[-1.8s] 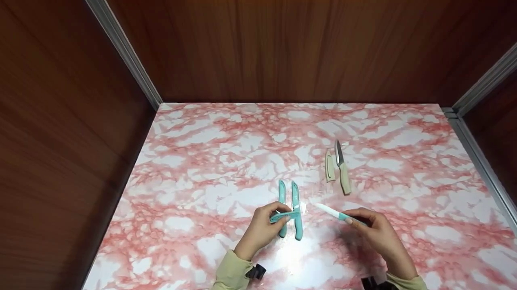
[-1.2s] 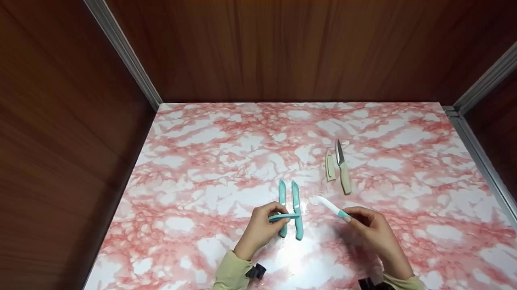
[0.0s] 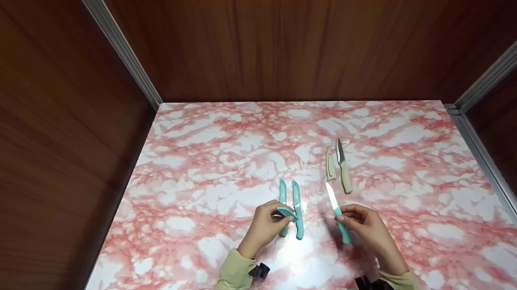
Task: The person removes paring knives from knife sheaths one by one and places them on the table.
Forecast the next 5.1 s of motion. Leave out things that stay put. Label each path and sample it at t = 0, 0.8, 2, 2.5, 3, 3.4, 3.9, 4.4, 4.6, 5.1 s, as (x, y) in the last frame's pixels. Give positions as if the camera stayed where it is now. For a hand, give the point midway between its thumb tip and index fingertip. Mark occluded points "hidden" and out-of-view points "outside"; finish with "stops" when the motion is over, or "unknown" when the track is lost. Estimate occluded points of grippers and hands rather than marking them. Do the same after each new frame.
teal paring knife with white blade: (338, 213) (332, 211) (326, 192) (325, 184) (323, 178) (323, 175) (321, 171) (320, 168) stops
teal knife sheath: (287, 213) (294, 204) (300, 188) (301, 181) (302, 177) (303, 171) (304, 167) stops
left hand: (298, 212) (299, 199) (303, 181) (304, 175) (305, 169) (306, 164) (307, 160) stops
right hand: (341, 212) (334, 211) (329, 191) (329, 183) (327, 176) (326, 173) (325, 168) (324, 164) stops

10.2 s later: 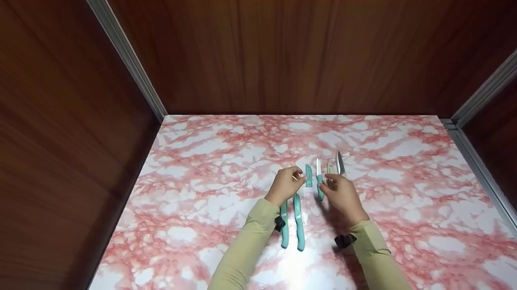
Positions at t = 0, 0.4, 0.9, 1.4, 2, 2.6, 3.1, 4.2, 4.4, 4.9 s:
left hand: (309, 173) (305, 175) (301, 179) (303, 181) unknown
right hand: (326, 177) (321, 179) (316, 187) (313, 192) (310, 201) (308, 208) (307, 214) (305, 222) stops

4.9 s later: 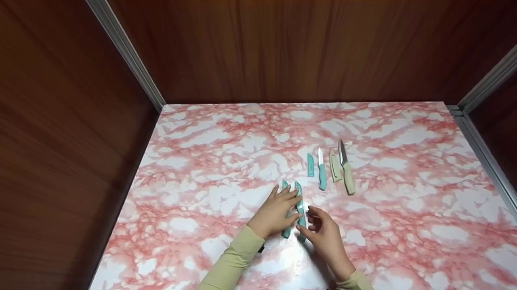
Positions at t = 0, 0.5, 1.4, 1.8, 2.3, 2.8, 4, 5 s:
teal paring knife with white blade: (301, 216) (301, 216) (302, 215) (302, 214) (302, 213) (303, 213) (305, 209) (312, 206)
right hand: (307, 214) (307, 214) (306, 216) (306, 218) (307, 218) (307, 218) (309, 211) (319, 207)

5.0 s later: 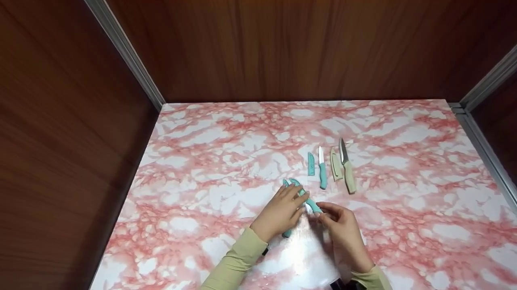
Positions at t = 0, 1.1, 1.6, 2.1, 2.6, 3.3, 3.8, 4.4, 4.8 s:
teal paring knife with white blade: (313, 205) (322, 209) (323, 212) (325, 215) (325, 218) (323, 219) stops
teal knife sheath: (300, 190) (302, 199) (302, 205) (302, 213) (306, 221) stops
left hand: (311, 198) (316, 206) (317, 210) (320, 217) (321, 219) (319, 218) stops
right hand: (320, 207) (335, 208) (339, 209) (340, 208) (339, 211) (338, 213) (336, 216) stops

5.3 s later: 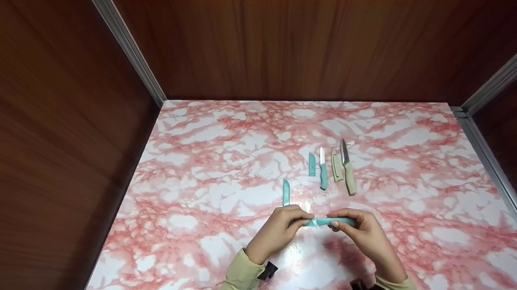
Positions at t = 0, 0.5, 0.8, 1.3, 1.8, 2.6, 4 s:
right hand: (334, 216) (335, 216) (336, 217) (337, 217) (338, 216) (340, 217) (345, 217)

